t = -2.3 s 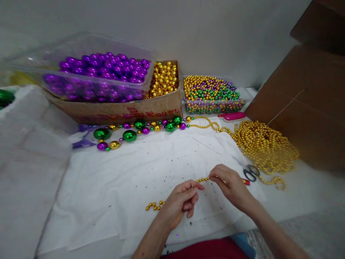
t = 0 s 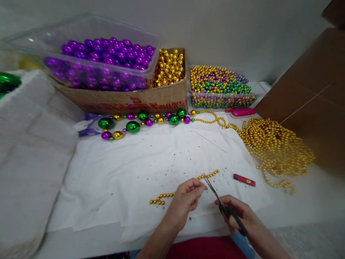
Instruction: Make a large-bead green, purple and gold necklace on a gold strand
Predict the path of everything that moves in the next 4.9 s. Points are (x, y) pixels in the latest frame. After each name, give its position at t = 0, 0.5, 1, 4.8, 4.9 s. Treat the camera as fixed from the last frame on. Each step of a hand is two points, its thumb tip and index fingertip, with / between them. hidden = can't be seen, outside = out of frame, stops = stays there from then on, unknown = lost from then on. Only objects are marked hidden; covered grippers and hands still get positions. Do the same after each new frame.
black-handled scissors: (223, 206) (264, 189) (258, 178) stops
short gold bead strand: (188, 185) (189, 183) (189, 187) (231, 172) (234, 171)
left hand: (206, 187)/(206, 190) (198, 184)/(198, 187) (188, 175)/(188, 176) unknown
right hand: (225, 218)/(215, 205) (258, 193)/(256, 183) (258, 179)/(256, 171) (200, 178)/(194, 173) (203, 173)/(198, 158)

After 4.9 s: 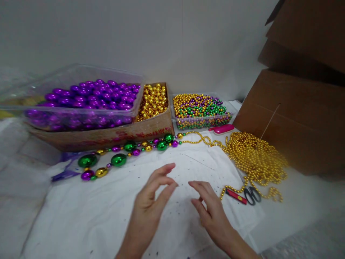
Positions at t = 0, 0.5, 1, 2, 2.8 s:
short gold bead strand: (223, 193) (227, 185) (219, 198) stops
long thin beading needle: (198, 161) (199, 165) (205, 162) (184, 194) (185, 198)
left hand: (168, 187)/(169, 185) (201, 170)/(204, 171) (203, 166)/(204, 167) (184, 201)/(187, 197) (185, 202)/(189, 199)
right hand: (195, 200)/(189, 185) (204, 187)/(203, 193) (216, 178)/(216, 184) (190, 196)/(193, 204) (189, 196)/(190, 200)

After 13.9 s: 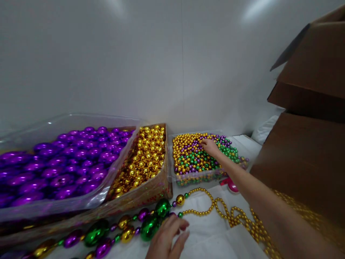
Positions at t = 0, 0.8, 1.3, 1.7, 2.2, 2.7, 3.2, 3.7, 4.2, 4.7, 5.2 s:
handful of small purple and gold beads: hidden hidden (194, 147) (190, 160) outside outside outside outside outside outside outside
left hand: (188, 220)/(191, 220) (191, 171)/(192, 165) (193, 172)/(194, 169) (176, 163)/(184, 162) outside outside outside outside outside outside outside
right hand: (201, 144)/(201, 141) (185, 146)/(186, 143) (186, 141)/(187, 141) (185, 156)/(182, 154) outside outside outside outside outside outside outside

